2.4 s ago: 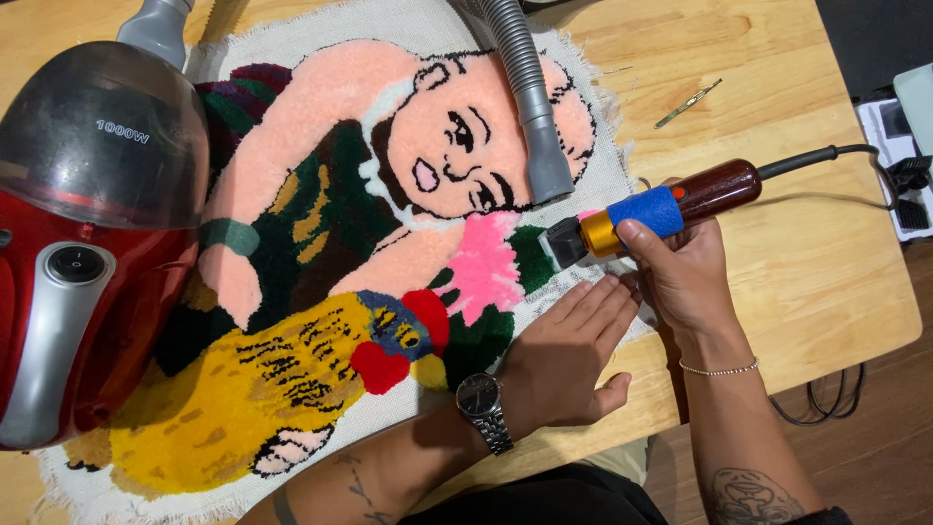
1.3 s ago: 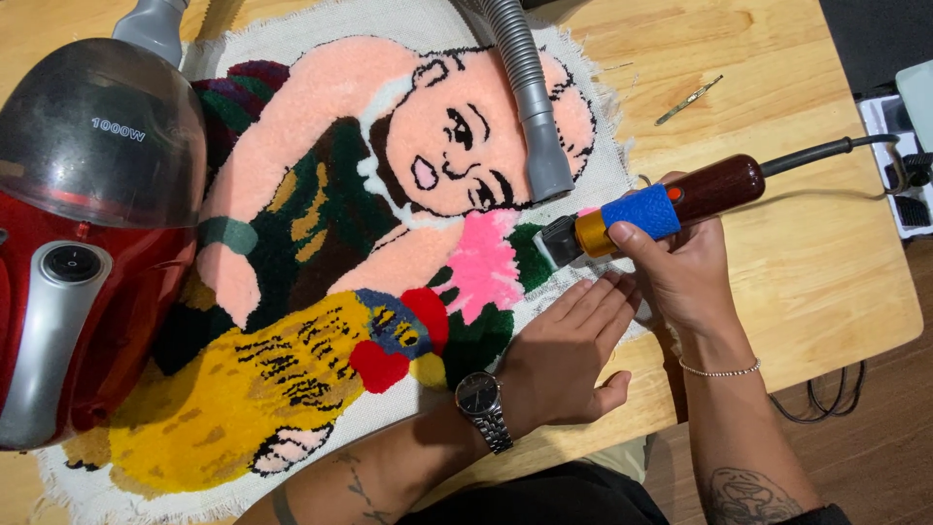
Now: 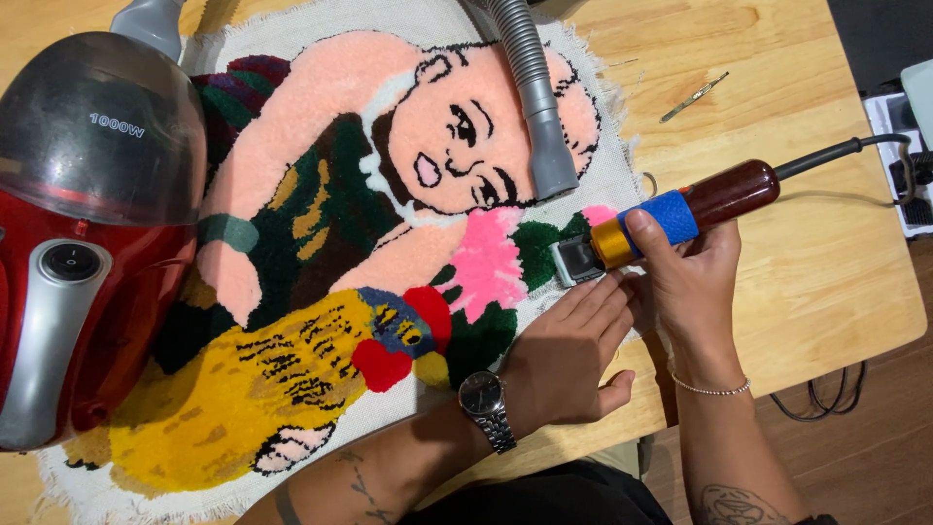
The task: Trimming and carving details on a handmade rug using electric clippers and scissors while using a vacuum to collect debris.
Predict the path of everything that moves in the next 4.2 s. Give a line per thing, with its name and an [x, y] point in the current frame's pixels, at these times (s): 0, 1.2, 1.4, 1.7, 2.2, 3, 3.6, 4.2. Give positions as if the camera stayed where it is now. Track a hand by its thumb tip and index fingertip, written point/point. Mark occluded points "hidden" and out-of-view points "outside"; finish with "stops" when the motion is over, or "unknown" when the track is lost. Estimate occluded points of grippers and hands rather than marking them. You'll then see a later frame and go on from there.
electric clippers with blue grip: [671, 219] [666, 217] [659, 217] [673, 213] [656, 217] [663, 222] [697, 239] [700, 242]
left hand: [629, 377]/[624, 305] [629, 377]/[622, 306] [626, 377]/[620, 311] [625, 376]/[624, 300] [627, 376]/[617, 317] [630, 377]/[615, 322] [631, 374]/[636, 292] [610, 328]/[597, 339]
right hand: [635, 212]/[668, 200] [630, 211]/[666, 194] [623, 213]/[659, 196] [640, 210]/[676, 190] [617, 217]/[654, 195] [629, 228]/[666, 203] [668, 247]/[709, 229] [691, 241]/[712, 232]

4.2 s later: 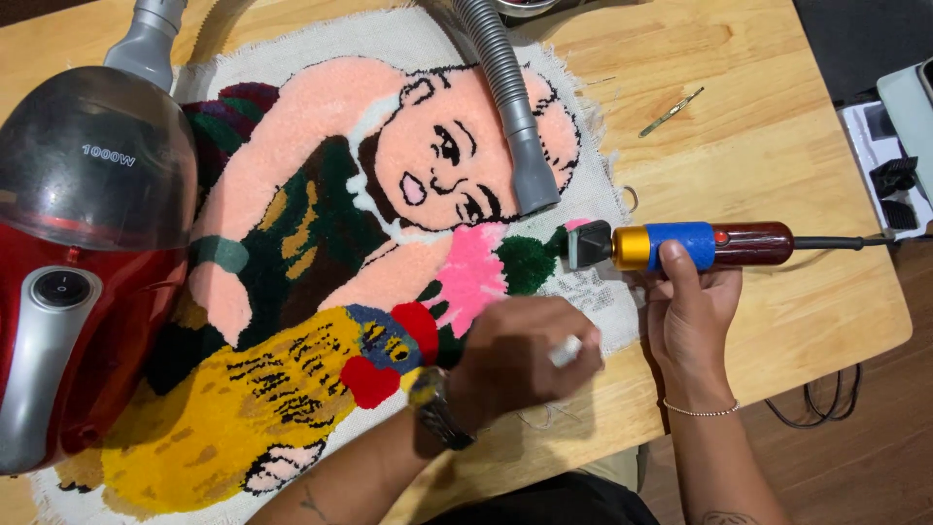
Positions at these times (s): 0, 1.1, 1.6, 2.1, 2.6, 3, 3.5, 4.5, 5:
electric clippers with blue grip: [681, 245] [679, 256] [692, 248] [685, 241] [675, 252] [692, 237] [712, 213] [761, 198] [761, 198]
grey ribbed vacuum hose: [510, 96] [521, 94] [531, 127] [525, 98] [537, 85] [536, 86] [537, 78] [522, 86] [544, 101]
silver metal scissors: [630, 198] [630, 198] [630, 198] [630, 198] [630, 198] [630, 198] [630, 198] [642, 211] [649, 164]
left hand: [593, 335]/[581, 346] [556, 181]/[527, 122] [557, 236]/[539, 196] [555, 161]/[539, 141] [573, 135]/[555, 133] [577, 140]/[561, 138] [580, 147]/[563, 145] [560, 155]/[544, 145] [578, 178]/[559, 159]
right hand: [672, 244]/[693, 235] [696, 255]/[690, 246] [714, 246]/[701, 240] [698, 240]/[697, 233] [674, 247]/[691, 225] [754, 225]/[707, 214] [790, 181]/[716, 188] [629, 222]/[631, 206] [670, 205]/[676, 169]

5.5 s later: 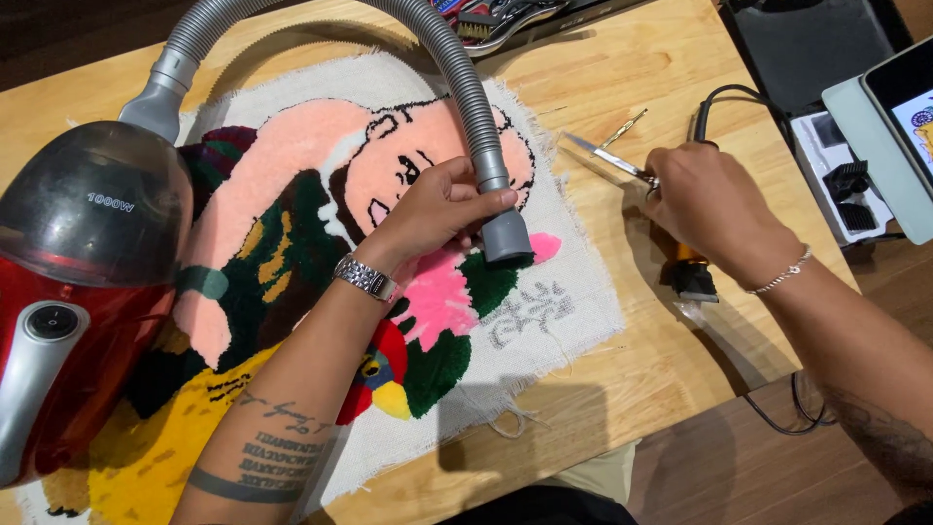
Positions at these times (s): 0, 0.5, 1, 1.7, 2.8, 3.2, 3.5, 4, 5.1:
silver metal scissors: [620, 162] [539, 350] [495, 346] [496, 341] [492, 341] [499, 339] [498, 337] [497, 339] [508, 344]
right hand: [654, 203]/[661, 192] [537, 397]/[517, 401] [475, 384]/[467, 401] [475, 375]/[465, 385] [471, 372]/[465, 391] [487, 374]/[476, 399] [484, 365]/[475, 387] [480, 364]/[472, 385] [500, 374]/[490, 400]

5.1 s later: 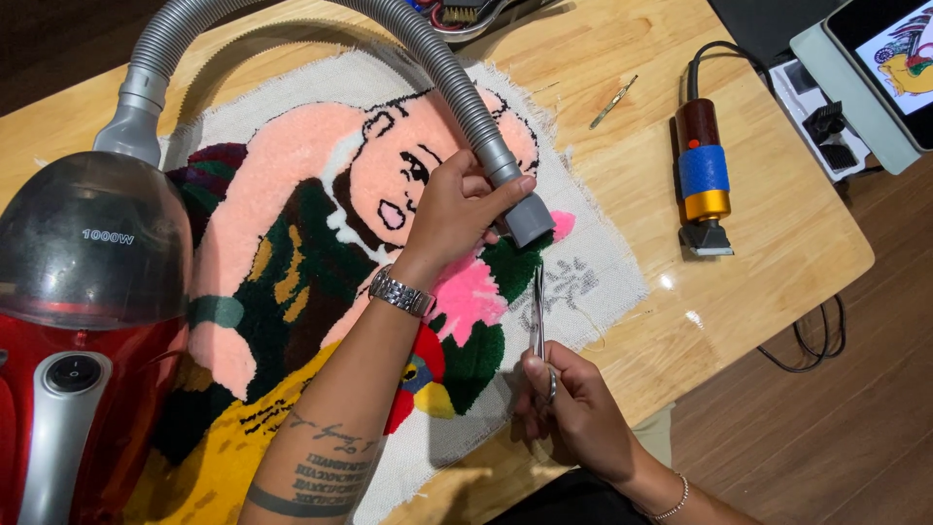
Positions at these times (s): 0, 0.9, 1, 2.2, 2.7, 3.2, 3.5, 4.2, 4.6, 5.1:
right hand: [532, 359]/[524, 387] [536, 357]/[530, 388] [532, 356]/[524, 384] [528, 359]/[520, 373] [532, 352]/[528, 379] [523, 356]/[530, 380] [548, 351]/[552, 387] [534, 353]/[540, 376] [546, 348]/[559, 382] [542, 353]/[550, 380]

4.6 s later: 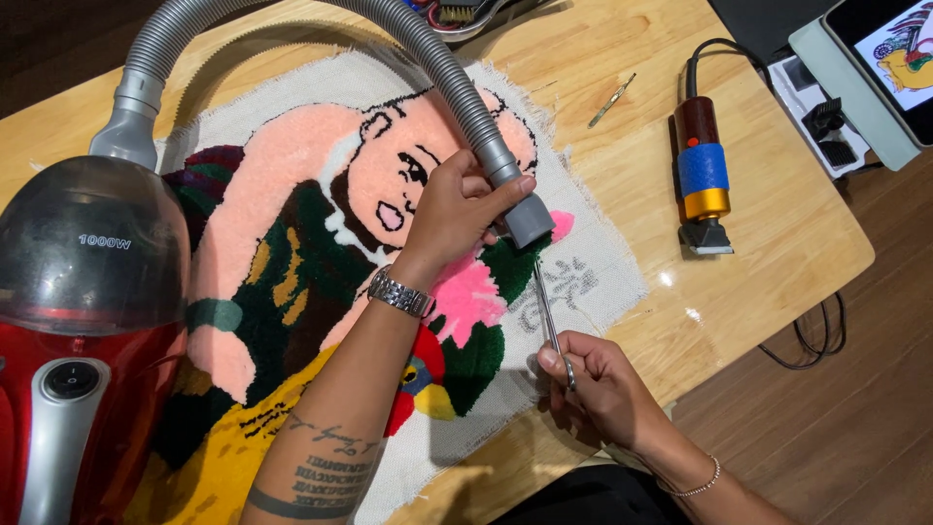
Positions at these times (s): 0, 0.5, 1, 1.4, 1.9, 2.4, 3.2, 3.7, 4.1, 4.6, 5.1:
grey ribbed vacuum hose: [485, 134] [487, 134] [508, 140] [514, 142] [507, 136] [490, 133] [493, 131] [493, 131] [492, 131] [494, 131] [507, 144]
silver metal scissors: [550, 321] [549, 324] [655, 253] [651, 226] [654, 223] [587, 298] [532, 327] [526, 335] [525, 336] [536, 329] [592, 308]
left hand: [529, 182]/[510, 173] [531, 182]/[511, 174] [547, 217]/[530, 186] [549, 219]/[525, 197] [544, 207]/[528, 178] [534, 179]/[514, 169] [532, 176]/[515, 158] [534, 176]/[515, 156] [536, 177]/[515, 157] [535, 177]/[517, 161] [549, 204]/[532, 175]
right hand: [546, 348]/[559, 382] [541, 353]/[550, 380] [610, 274]/[598, 277] [613, 239]/[604, 242] [615, 238]/[602, 243] [580, 318]/[566, 331] [519, 361]/[517, 387] [505, 363]/[513, 386] [503, 363]/[518, 388] [527, 358]/[523, 387] [568, 338]/[555, 360]

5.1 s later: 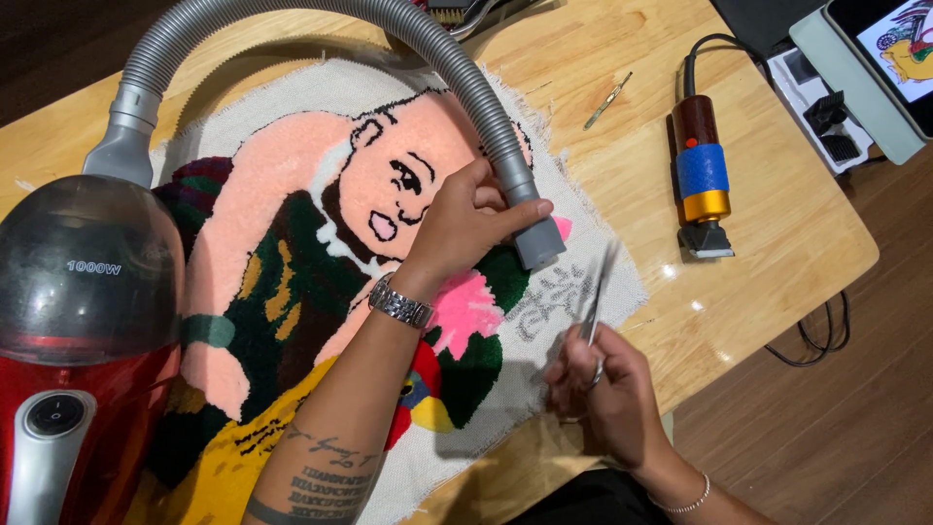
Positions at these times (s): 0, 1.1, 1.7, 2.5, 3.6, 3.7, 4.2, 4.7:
silver metal scissors: [593, 315] [646, 248] [522, 355] [522, 348] [517, 351] [517, 351] [510, 359] [510, 358]
right hand: [569, 346]/[555, 368] [608, 269]/[590, 275] [515, 410]/[496, 402] [515, 393]/[499, 395] [507, 401]/[496, 406] [505, 399]/[494, 403] [497, 398]/[494, 407] [495, 393]/[491, 400]

